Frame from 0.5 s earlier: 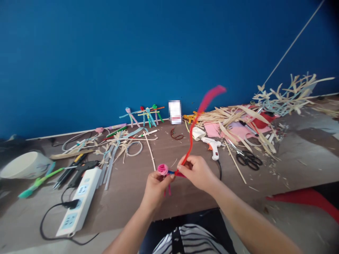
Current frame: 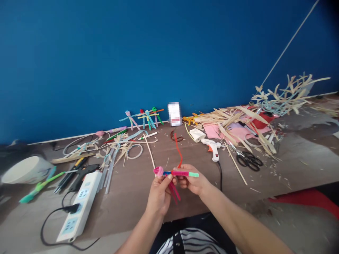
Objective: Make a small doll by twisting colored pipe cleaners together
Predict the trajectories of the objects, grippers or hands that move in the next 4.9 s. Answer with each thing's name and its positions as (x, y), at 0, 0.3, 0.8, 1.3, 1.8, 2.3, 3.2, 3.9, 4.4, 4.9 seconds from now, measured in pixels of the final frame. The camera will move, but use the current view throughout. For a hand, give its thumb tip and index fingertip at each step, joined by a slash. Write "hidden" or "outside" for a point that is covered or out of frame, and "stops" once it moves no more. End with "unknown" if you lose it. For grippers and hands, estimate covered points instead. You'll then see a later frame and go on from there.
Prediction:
pink pipe cleaner doll: (173, 174) (173, 174) (169, 169) (171, 168) (179, 165) (179, 168) (180, 169) (176, 178) (181, 181) (174, 169)
red pipe cleaner: (179, 152) (178, 153) (174, 154) (175, 157) (174, 156) (174, 157) (176, 158) (177, 172) (210, 187) (205, 205)
left hand: (173, 175)/(171, 176) (174, 175)/(172, 170) (168, 170)/(164, 169) (171, 170)/(168, 169) (153, 162)/(162, 156) (176, 170)/(176, 170) (179, 170)/(178, 169) (173, 175)/(178, 173) (177, 182)/(179, 183) (170, 170)/(171, 169)
right hand: (173, 169)/(177, 174) (174, 169)/(180, 174) (176, 176)/(177, 177) (173, 172)/(171, 170) (177, 168)/(175, 169) (178, 170)/(174, 172) (180, 172)/(179, 178) (182, 175)/(182, 176) (178, 173)/(180, 172) (173, 173)/(172, 175)

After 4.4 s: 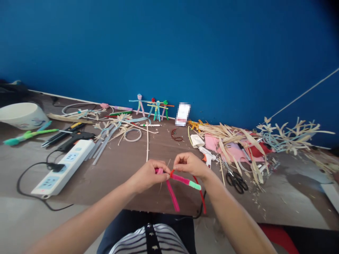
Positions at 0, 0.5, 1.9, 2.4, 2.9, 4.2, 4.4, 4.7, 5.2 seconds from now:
pink pipe cleaner doll: (174, 178) (170, 164) (171, 171) (169, 166) (166, 174) (165, 175) (165, 178) (171, 180) hidden
red pipe cleaner: (200, 192) (189, 207) (193, 201) (189, 216) (207, 230) (192, 217) (196, 212) (200, 199) (193, 194)
left hand: (170, 177)/(172, 179) (166, 164)/(166, 163) (167, 170)/(167, 170) (165, 169)/(165, 170) (161, 172)/(164, 173) (162, 172)/(163, 174) (161, 177)/(161, 179) (163, 178)/(163, 180) unknown
right hand: (173, 169)/(175, 169) (167, 167)/(166, 169) (169, 170)/(171, 172) (171, 172)/(166, 173) (173, 176)/(171, 176) (169, 176)/(167, 178) (170, 173)/(168, 176) (171, 172)/(171, 173) (170, 171)/(169, 171)

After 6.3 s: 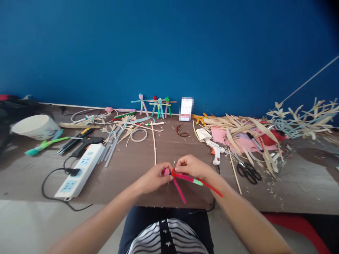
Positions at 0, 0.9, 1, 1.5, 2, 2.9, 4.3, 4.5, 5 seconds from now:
pink pipe cleaner doll: (177, 176) (175, 166) (174, 165) (175, 164) (182, 172) (181, 175) (173, 161) (173, 162) (173, 170)
red pipe cleaner: (204, 183) (196, 194) (194, 195) (188, 199) (197, 194) (194, 198) (176, 172) (175, 174) (181, 171)
left hand: (172, 177)/(171, 176) (173, 170)/(171, 166) (173, 167)/(170, 165) (173, 165)/(172, 164) (173, 169)/(176, 165) (174, 174)/(175, 170) (172, 163)/(167, 165) (173, 165)/(169, 164) (174, 170)/(174, 169)
right hand: (176, 169)/(177, 172) (175, 172)/(173, 173) (175, 173)/(173, 173) (177, 172)/(173, 172) (182, 167)/(179, 166) (181, 170)/(177, 167) (177, 180)/(172, 174) (178, 182)/(172, 175) (181, 172)/(174, 171)

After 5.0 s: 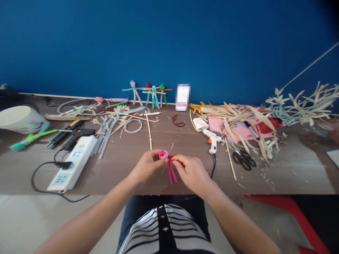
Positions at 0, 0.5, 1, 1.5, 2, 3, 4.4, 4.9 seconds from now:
pink pipe cleaner doll: (168, 159) (174, 166) (173, 164) (167, 152) (167, 152) (171, 170) (165, 150) (166, 155)
red pipe cleaner: (177, 160) (192, 172) (195, 178) (171, 164) (173, 173) (171, 160) (165, 163) (176, 158)
left hand: (169, 160)/(169, 159) (173, 169)/(170, 167) (171, 166)/(169, 161) (166, 154)/(163, 155) (166, 154)/(164, 154) (169, 172)/(163, 170) (162, 152)/(159, 151) (163, 156)/(160, 154)
right hand: (176, 162)/(170, 161) (176, 158)/(175, 162) (172, 163)/(176, 166) (167, 165)/(165, 165) (173, 167)/(167, 162) (172, 157)/(174, 160) (170, 173)/(164, 170) (186, 160)/(183, 163)

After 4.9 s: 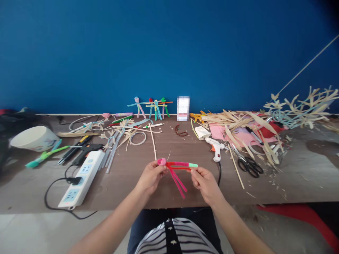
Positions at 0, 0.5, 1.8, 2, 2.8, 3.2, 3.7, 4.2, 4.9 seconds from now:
pink pipe cleaner doll: (171, 166) (173, 170) (178, 169) (178, 170) (178, 167) (178, 168) (174, 164) (174, 163) (180, 174)
red pipe cleaner: (181, 169) (177, 171) (176, 169) (176, 171) (176, 167) (186, 181) (175, 167) (176, 169) (178, 175)
left hand: (169, 167)/(165, 165) (170, 170)/(166, 167) (179, 174)/(178, 170) (177, 176)/(177, 170) (177, 170)/(176, 168) (179, 172)/(177, 170) (176, 167)/(172, 168) (176, 166)/(174, 165) (180, 179)/(178, 177)
right hand: (191, 171)/(188, 173) (185, 172)/(178, 165) (180, 168)/(179, 172) (179, 169)/(179, 172) (178, 166)/(181, 170) (178, 169)/(182, 175) (179, 168)/(177, 170) (179, 174)/(176, 173) (181, 172)/(182, 175)

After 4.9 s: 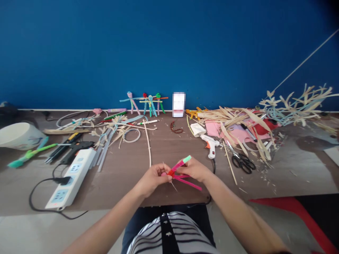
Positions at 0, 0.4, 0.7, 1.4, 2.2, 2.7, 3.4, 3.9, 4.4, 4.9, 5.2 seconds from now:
pink pipe cleaner doll: (174, 172) (171, 169) (168, 163) (166, 159) (168, 163) (172, 167) (165, 159) (168, 163) (165, 160) (166, 162) (170, 165)
red pipe cleaner: (172, 173) (169, 169) (166, 165) (170, 168) (172, 169) (169, 166) (167, 163) (170, 164) (164, 162) (170, 166) (169, 166)
left hand: (174, 177)/(172, 175) (172, 173)/(170, 170) (169, 167)/(167, 166) (168, 163)/(166, 161) (168, 165)/(168, 165) (170, 170)/(169, 169) (166, 162)/(164, 161) (168, 169)/(167, 168) (167, 164)/(164, 162) (167, 166)/(165, 165) (171, 170)/(167, 168)
right hand: (174, 170)/(176, 173) (172, 166)/(173, 172) (171, 170)/(169, 175) (173, 175)/(170, 178) (175, 170)/(172, 171) (174, 165)/(175, 165) (168, 171)/(166, 174) (173, 164)/(172, 167) (169, 166)/(169, 174) (174, 167)/(173, 169) (173, 163)/(175, 167)

